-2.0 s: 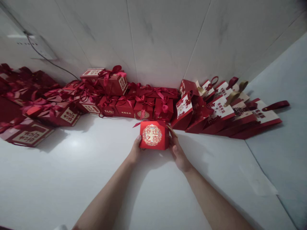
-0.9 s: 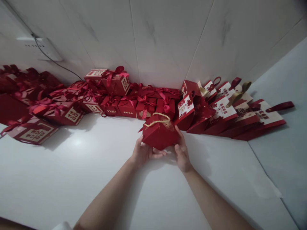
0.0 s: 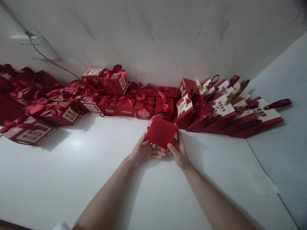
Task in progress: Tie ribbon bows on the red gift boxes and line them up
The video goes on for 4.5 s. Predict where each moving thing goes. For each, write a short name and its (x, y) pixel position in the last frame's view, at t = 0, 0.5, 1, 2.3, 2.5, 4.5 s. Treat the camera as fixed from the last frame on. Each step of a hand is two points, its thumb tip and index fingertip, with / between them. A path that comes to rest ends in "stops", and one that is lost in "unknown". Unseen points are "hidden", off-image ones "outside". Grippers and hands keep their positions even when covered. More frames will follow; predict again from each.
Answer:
red gift box with bow and gold cord handles: (161, 133) (162, 132) (160, 133) (153, 130) stops
left hand: (145, 132)/(163, 144) (150, 135)/(164, 146) (149, 135)/(164, 140) (143, 135)/(148, 129) (143, 133)/(150, 129) (139, 132)/(150, 132)
right hand: (169, 143)/(175, 126) (171, 139)/(171, 129) (170, 138)/(167, 131) stops

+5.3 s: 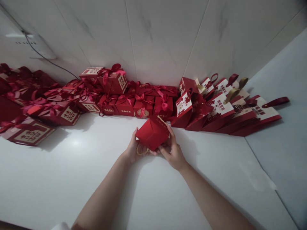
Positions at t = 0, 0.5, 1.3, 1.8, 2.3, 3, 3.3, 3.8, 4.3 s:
red gift box with bow and gold cord handles: (153, 133) (155, 131) (155, 138) (154, 138) (154, 136) (158, 138) (154, 143) (159, 141) (155, 137)
left hand: (137, 128)/(158, 142) (141, 129)/(159, 145) (140, 138)/(147, 133) (139, 138)/(146, 128) (143, 134)/(143, 122) (151, 140)/(150, 124) (132, 129)/(138, 122) (150, 146)/(154, 131) (145, 135)/(148, 127)
right hand: (160, 146)/(169, 126) (161, 146)/(172, 126) (166, 143)/(172, 126) (167, 141)/(166, 130) (166, 143)/(168, 128) (172, 137)/(174, 126) (176, 138)/(174, 128) (173, 136)/(168, 127) (172, 139)/(164, 128)

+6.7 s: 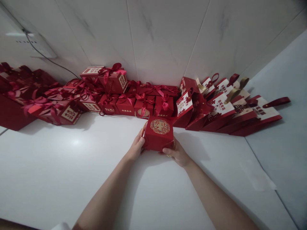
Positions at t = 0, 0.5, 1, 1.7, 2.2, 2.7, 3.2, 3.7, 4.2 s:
left hand: (142, 137)/(149, 127) (144, 135)/(153, 135) (146, 136)/(156, 135) (147, 135)/(152, 129) (147, 135)/(152, 130) (147, 136)/(153, 130) (147, 135)/(153, 131) (149, 139)/(152, 130) (145, 135)/(150, 128)
right hand: (163, 149)/(163, 130) (169, 145)/(164, 130) (172, 138)/(164, 135) (173, 137)/(164, 135) (173, 137)/(164, 135) (173, 136)/(164, 135) (173, 137)/(163, 134) (168, 140)/(168, 128) (168, 138)/(174, 125)

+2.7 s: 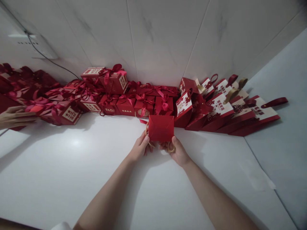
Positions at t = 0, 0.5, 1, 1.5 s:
right hand: (173, 136)/(164, 135) (173, 136)/(163, 134) (168, 140)/(168, 128) (168, 138)/(174, 125)

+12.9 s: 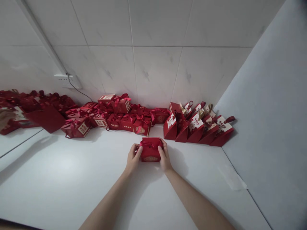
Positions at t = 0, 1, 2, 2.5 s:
dark red gift box with bow and gold emblem: (151, 150) (148, 156) (153, 157) (152, 157)
left hand: (141, 147)/(142, 149) (138, 147)/(135, 155) (143, 151)/(138, 159) (140, 150)/(136, 159)
right hand: (160, 146)/(160, 139) (156, 148)/(155, 140) (159, 143)/(166, 153) (161, 142)/(163, 148)

